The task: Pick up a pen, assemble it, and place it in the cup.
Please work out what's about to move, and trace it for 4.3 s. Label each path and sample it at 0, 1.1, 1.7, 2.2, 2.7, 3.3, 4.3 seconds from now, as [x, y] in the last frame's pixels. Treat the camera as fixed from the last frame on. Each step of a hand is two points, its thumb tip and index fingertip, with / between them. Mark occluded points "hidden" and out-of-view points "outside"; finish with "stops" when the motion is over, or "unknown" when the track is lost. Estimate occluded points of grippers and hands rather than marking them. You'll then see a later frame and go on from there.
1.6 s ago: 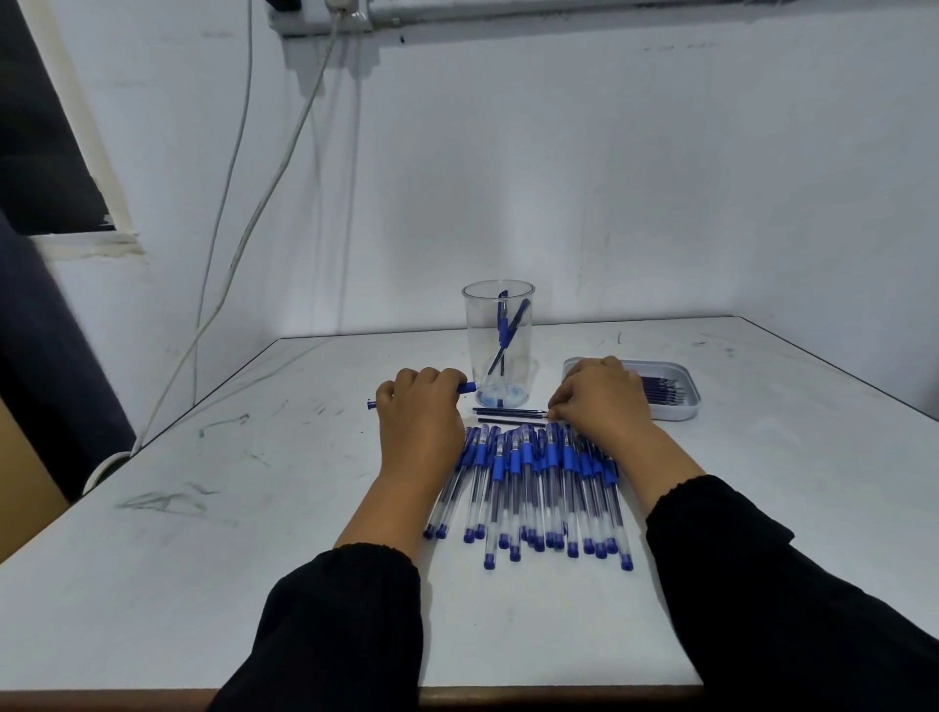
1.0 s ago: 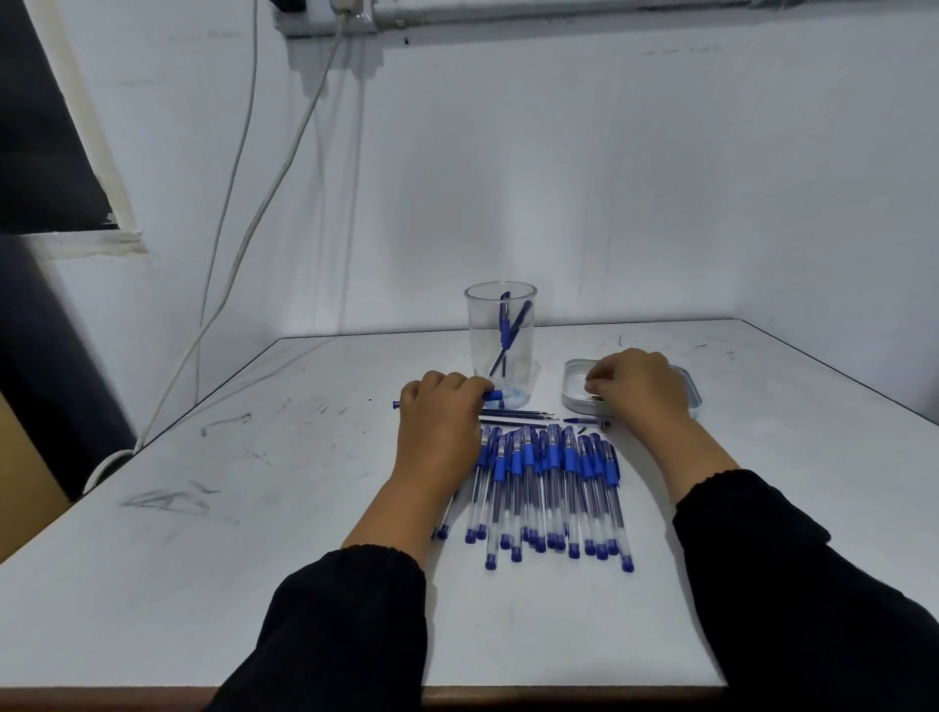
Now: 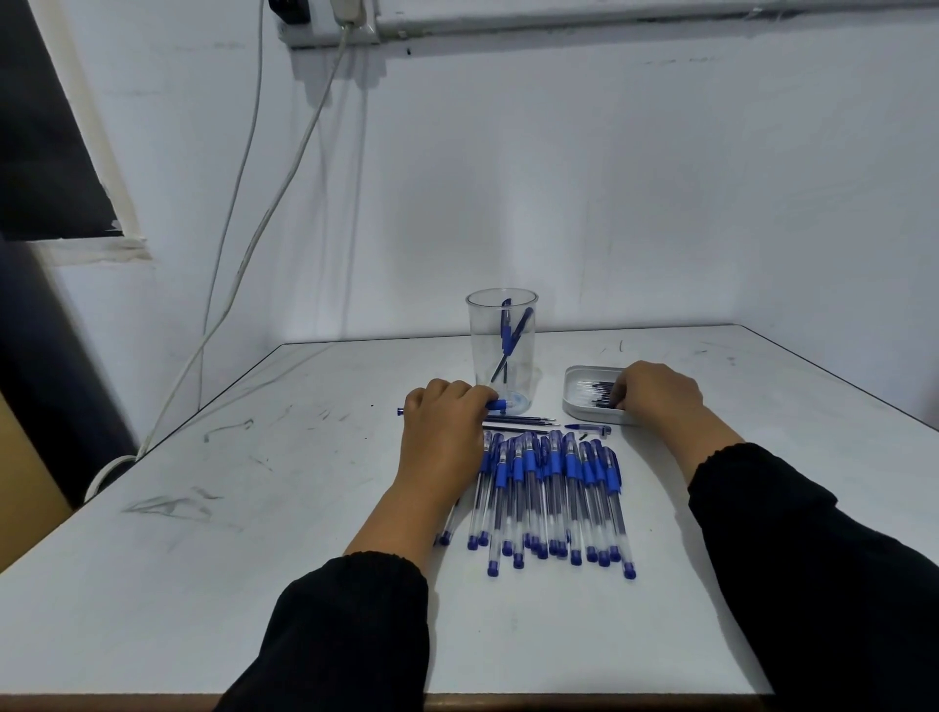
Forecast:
blue ink refill: hidden [574, 400] [573, 401] [576, 399] [575, 399] [576, 398] [546, 402]
left hand: [479, 405]/[492, 382] [494, 407]/[495, 380] stops
right hand: [633, 399]/[616, 403] [580, 403]/[536, 386] [579, 405]/[535, 388] [583, 406]/[540, 386] [583, 405]/[539, 387] [583, 404]/[541, 385] [581, 398]/[574, 400]

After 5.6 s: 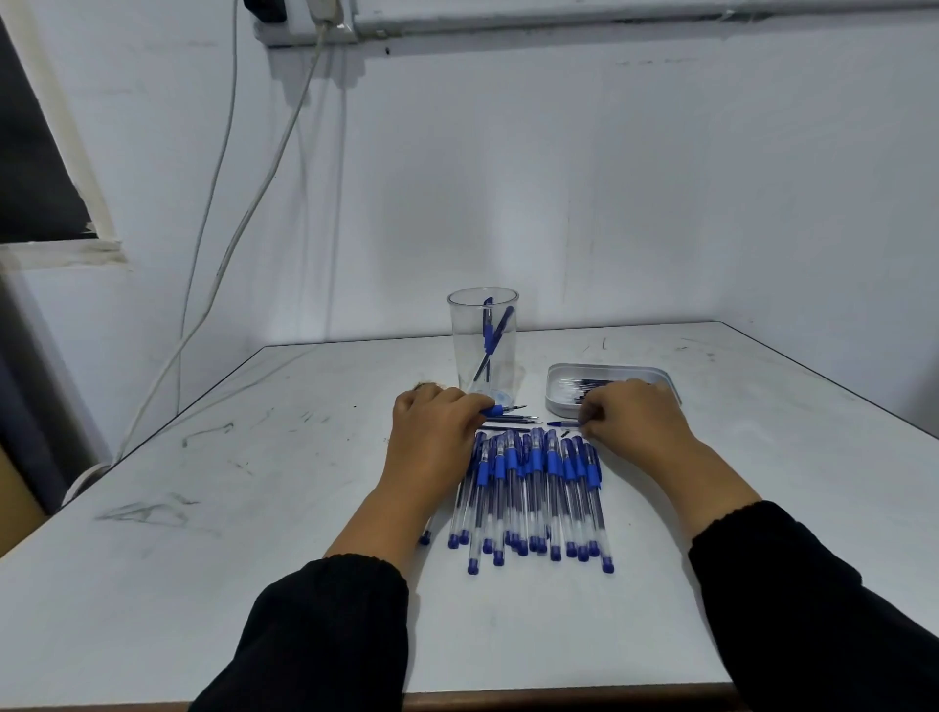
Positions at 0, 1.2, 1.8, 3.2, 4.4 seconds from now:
left hand: [482, 406]/[490, 390] [497, 408]/[499, 388] [502, 414]/[501, 391] stops
right hand: [588, 417]/[579, 420] [527, 405]/[524, 396] [527, 385]/[523, 414] [523, 393]/[521, 398] [525, 390]/[523, 404]

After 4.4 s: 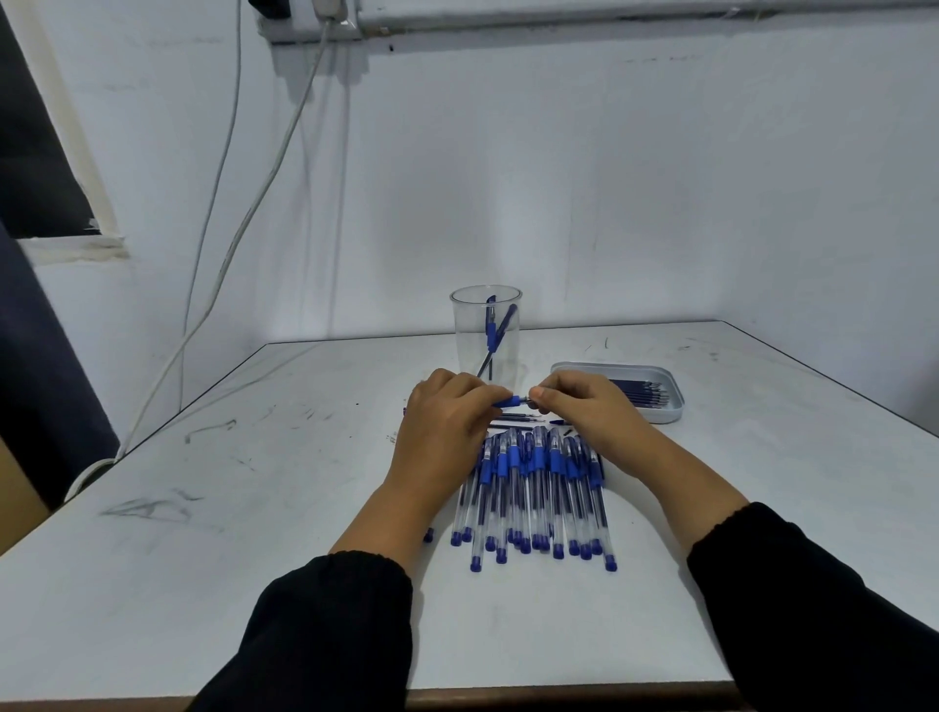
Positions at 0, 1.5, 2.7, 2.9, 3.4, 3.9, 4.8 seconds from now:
clear pen with blue grip: [509, 401] [500, 401] [504, 405] [503, 378] [535, 262] [493, 347] [494, 346]
clear pen cap with blue clip: hidden [560, 398] [531, 403] [529, 372] [570, 240] [494, 313] hidden
left hand: [499, 414]/[502, 391] [502, 414]/[496, 390] [493, 386]/[489, 402] [492, 379]/[488, 379] [497, 330]/[444, 295] [495, 324]/[454, 300] [440, 430]/[437, 429]
right hand: [529, 388]/[527, 402] [544, 399]/[534, 390] [536, 408]/[531, 395] [539, 377]/[539, 361] [579, 241]/[580, 220] [507, 288]/[499, 309] [583, 412]/[574, 416]

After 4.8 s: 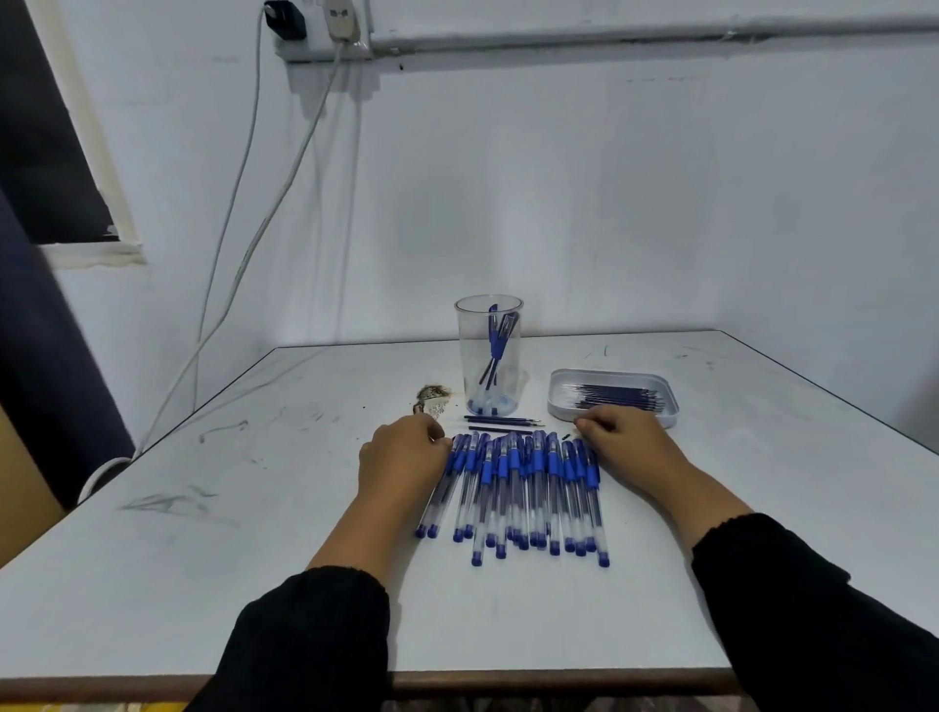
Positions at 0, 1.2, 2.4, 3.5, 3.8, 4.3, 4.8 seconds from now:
clear pen with blue grip: [469, 462] [443, 429] [500, 417] [489, 417] [501, 417] stops
clear pen cap with blue clip: [474, 443] [454, 417] [528, 416] [570, 424] stops
left hand: [444, 432]/[440, 432] [434, 422]/[433, 416] [529, 416]/[502, 421] [488, 411]/[489, 407] [503, 414]/[502, 407] stops
right hand: [580, 417]/[572, 421] [577, 420]/[569, 423] [533, 416]/[526, 404] [561, 400]/[554, 397] [517, 408]/[513, 414] [519, 403]/[515, 414] [515, 409]/[511, 392]

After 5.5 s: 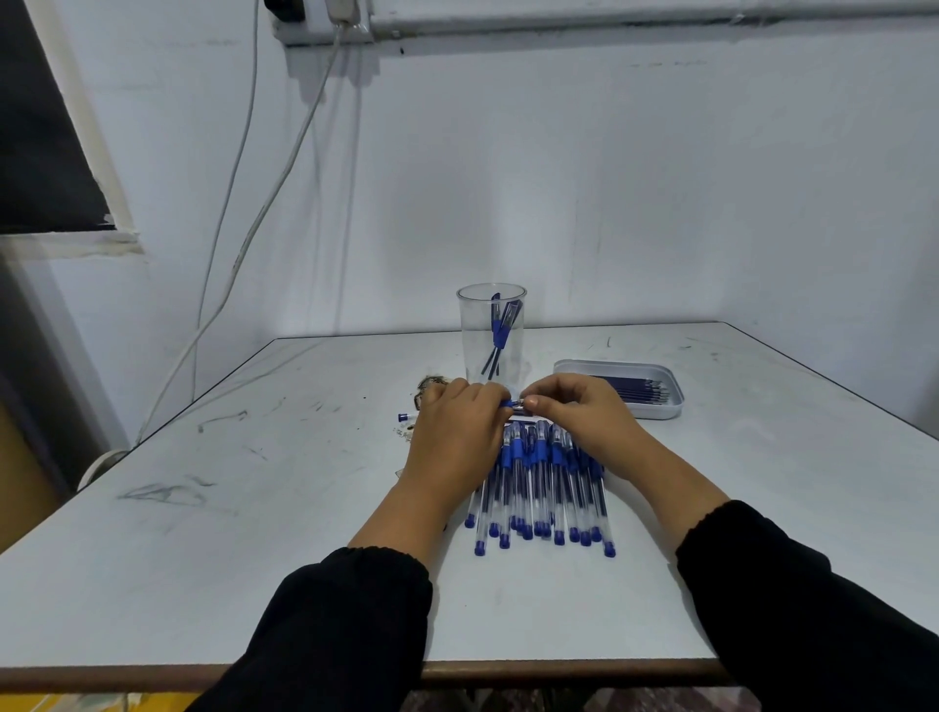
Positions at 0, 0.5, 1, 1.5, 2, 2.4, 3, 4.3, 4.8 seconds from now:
clear pen with blue grip: [506, 404] [496, 399] [499, 401] [499, 402] [506, 405] [471, 395] [455, 390] stops
small metal pen tip: [522, 404] [570, 387] hidden hidden hidden hidden hidden hidden hidden
blue ink refill: hidden [511, 399] [512, 401] [515, 400] [524, 405] [529, 393] [512, 412] [502, 413] [503, 412]
left hand: [507, 402]/[505, 394] [495, 401]/[496, 389] [494, 403]/[495, 392] [483, 405]/[491, 384] [497, 406]/[503, 392] [454, 397]/[467, 383] [438, 388]/[452, 375] stops
right hand: [523, 400]/[521, 396] [576, 387]/[564, 381] [583, 412]/[572, 413] [568, 394]/[563, 387] [534, 410]/[534, 400] [576, 392]/[572, 391] [545, 402]/[546, 397] [503, 378]/[509, 421] [508, 377]/[510, 422]

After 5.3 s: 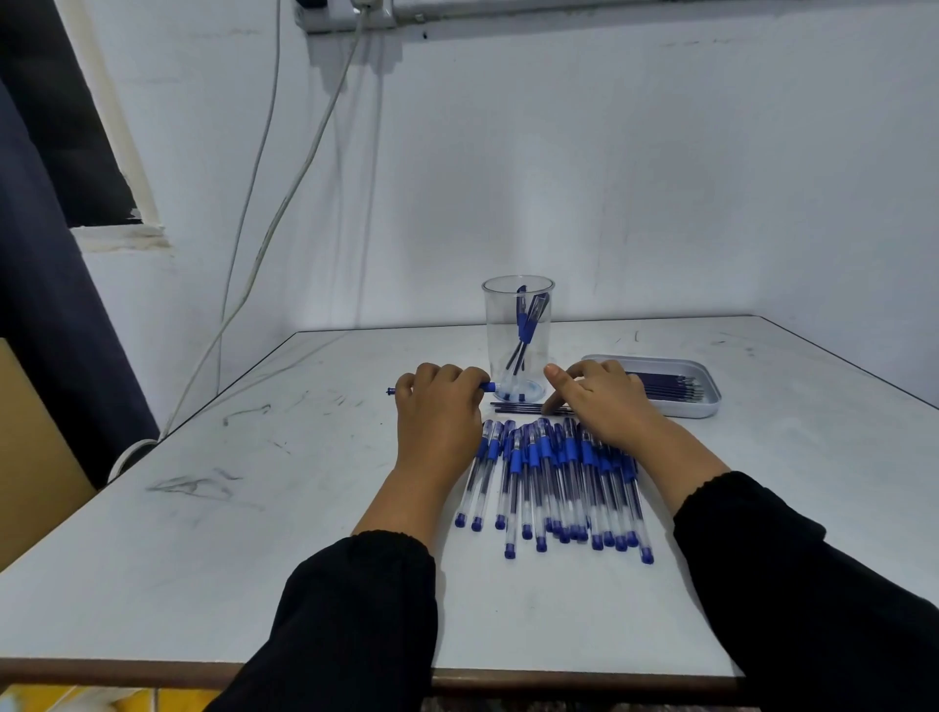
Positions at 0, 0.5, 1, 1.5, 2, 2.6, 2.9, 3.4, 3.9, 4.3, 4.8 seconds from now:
clear pen with blue grip: [487, 386] [506, 396] [509, 396] [508, 395] [508, 395] [512, 395] [512, 394] [518, 397] [497, 388] [512, 394] [519, 396]
blue ink refill: hidden hidden hidden [643, 385] [638, 372] [582, 387] [581, 387] [571, 394] [550, 384] [540, 392] [535, 395]
left hand: [471, 383]/[481, 370] [494, 391]/[505, 380] [498, 392]/[507, 380] [496, 389]/[506, 377] [496, 390]/[506, 376] [501, 397]/[512, 373] [501, 393]/[512, 374] [508, 395]/[519, 379] [475, 389]/[496, 369] [496, 392]/[511, 375] [505, 395]/[517, 377]
right hand: [546, 367]/[546, 416] [606, 369]/[601, 369] [641, 397]/[638, 395] [625, 385]/[636, 398] [625, 367]/[630, 374] [580, 392]/[551, 389] [578, 389]/[550, 389] [560, 392]/[537, 376] [603, 384]/[600, 382] [571, 386]/[560, 373] [601, 390]/[588, 382]

